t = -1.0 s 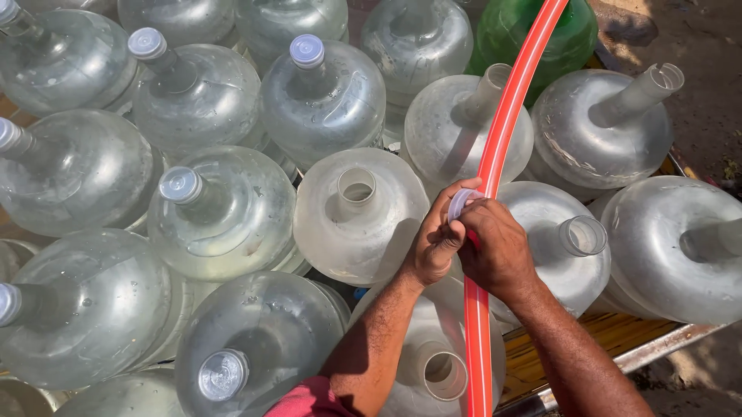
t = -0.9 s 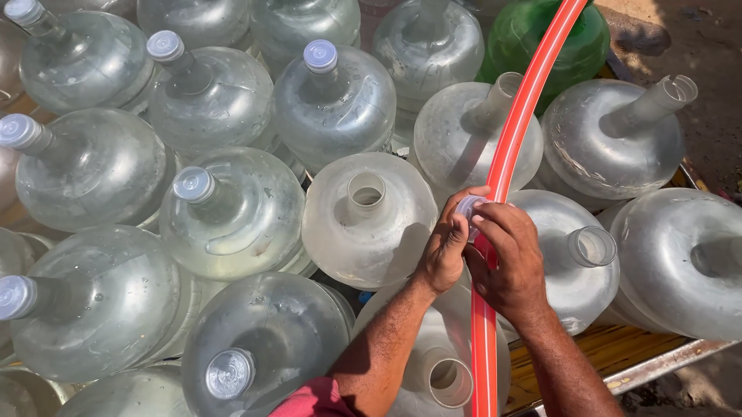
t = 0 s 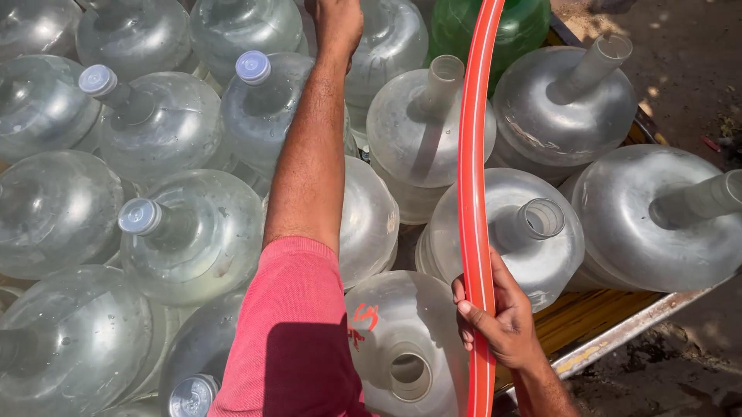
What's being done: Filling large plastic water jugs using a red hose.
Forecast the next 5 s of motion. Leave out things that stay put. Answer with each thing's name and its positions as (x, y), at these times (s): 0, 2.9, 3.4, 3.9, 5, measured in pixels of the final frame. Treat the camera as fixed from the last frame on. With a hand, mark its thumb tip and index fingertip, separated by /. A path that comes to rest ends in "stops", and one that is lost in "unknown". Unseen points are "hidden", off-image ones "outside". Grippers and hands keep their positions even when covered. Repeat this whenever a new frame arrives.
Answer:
red hose with white stripes: (472, 208) (501, 273) (498, 326) (474, 324) (402, 355)
right hand: (461, 304)/(479, 239) (491, 296)/(499, 212) (495, 380)/(503, 251) (469, 395)/(483, 280) outside

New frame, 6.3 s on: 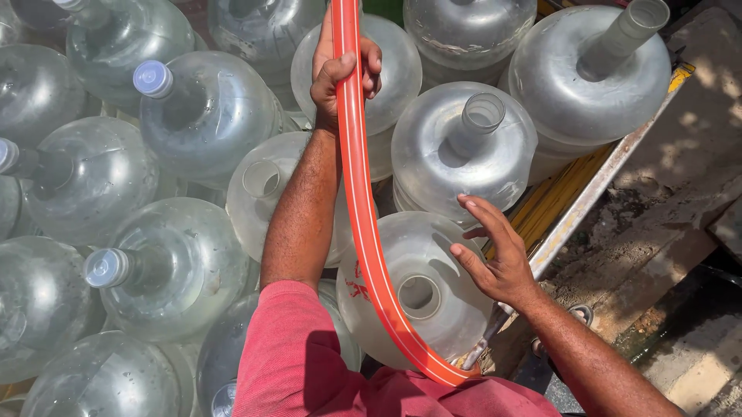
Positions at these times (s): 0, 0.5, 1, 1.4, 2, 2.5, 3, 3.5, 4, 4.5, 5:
red hose with white stripes: (358, 191) (345, 186) (345, 167) (348, 148) (365, 120) (371, 132) (372, 137) (374, 133) (379, 129) stops
left hand: (345, 56)/outside (336, 49)/outside (332, 54)/outside (335, 55)/outside (362, 60)/(357, 4) (368, 62)/(358, 6) (368, 61)/(359, 6) (372, 59)/(362, 4) (379, 59)/(370, 6) stops
right hand: (452, 249)/(466, 203) (412, 198)/(417, 163) (394, 153)/(392, 109) (371, 55)/outside (403, 71)/(393, 32) (399, 69)/(397, 48) (399, 70)/(392, 22) (393, 68)/outside (396, 69)/(368, 17) stops

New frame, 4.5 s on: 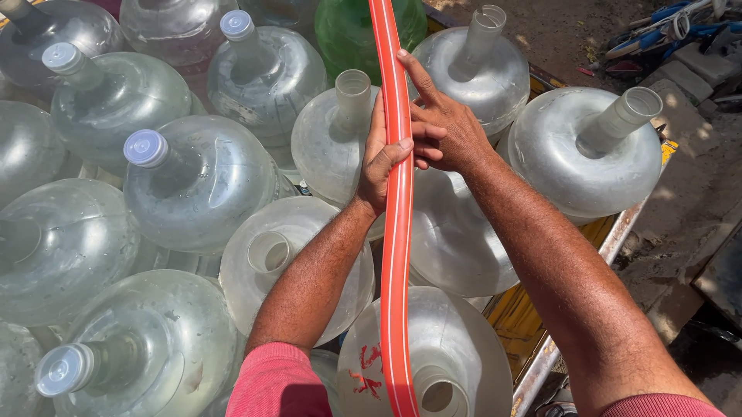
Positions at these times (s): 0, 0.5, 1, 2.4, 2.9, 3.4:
red hose with white stripes: (399, 206) (396, 204) (395, 207) (394, 212) (376, 226) (364, 289)
left hand: (404, 142)/(385, 85) (402, 143)/(385, 84) (402, 143)/(385, 84) (399, 142)/(380, 85) (374, 134)/(359, 72) (345, 128)/(338, 78)
right hand: (413, 135)/(385, 92) (410, 135)/(383, 93) (412, 133)/(385, 95) (408, 132)/(382, 91) (435, 145)/(426, 132) outside

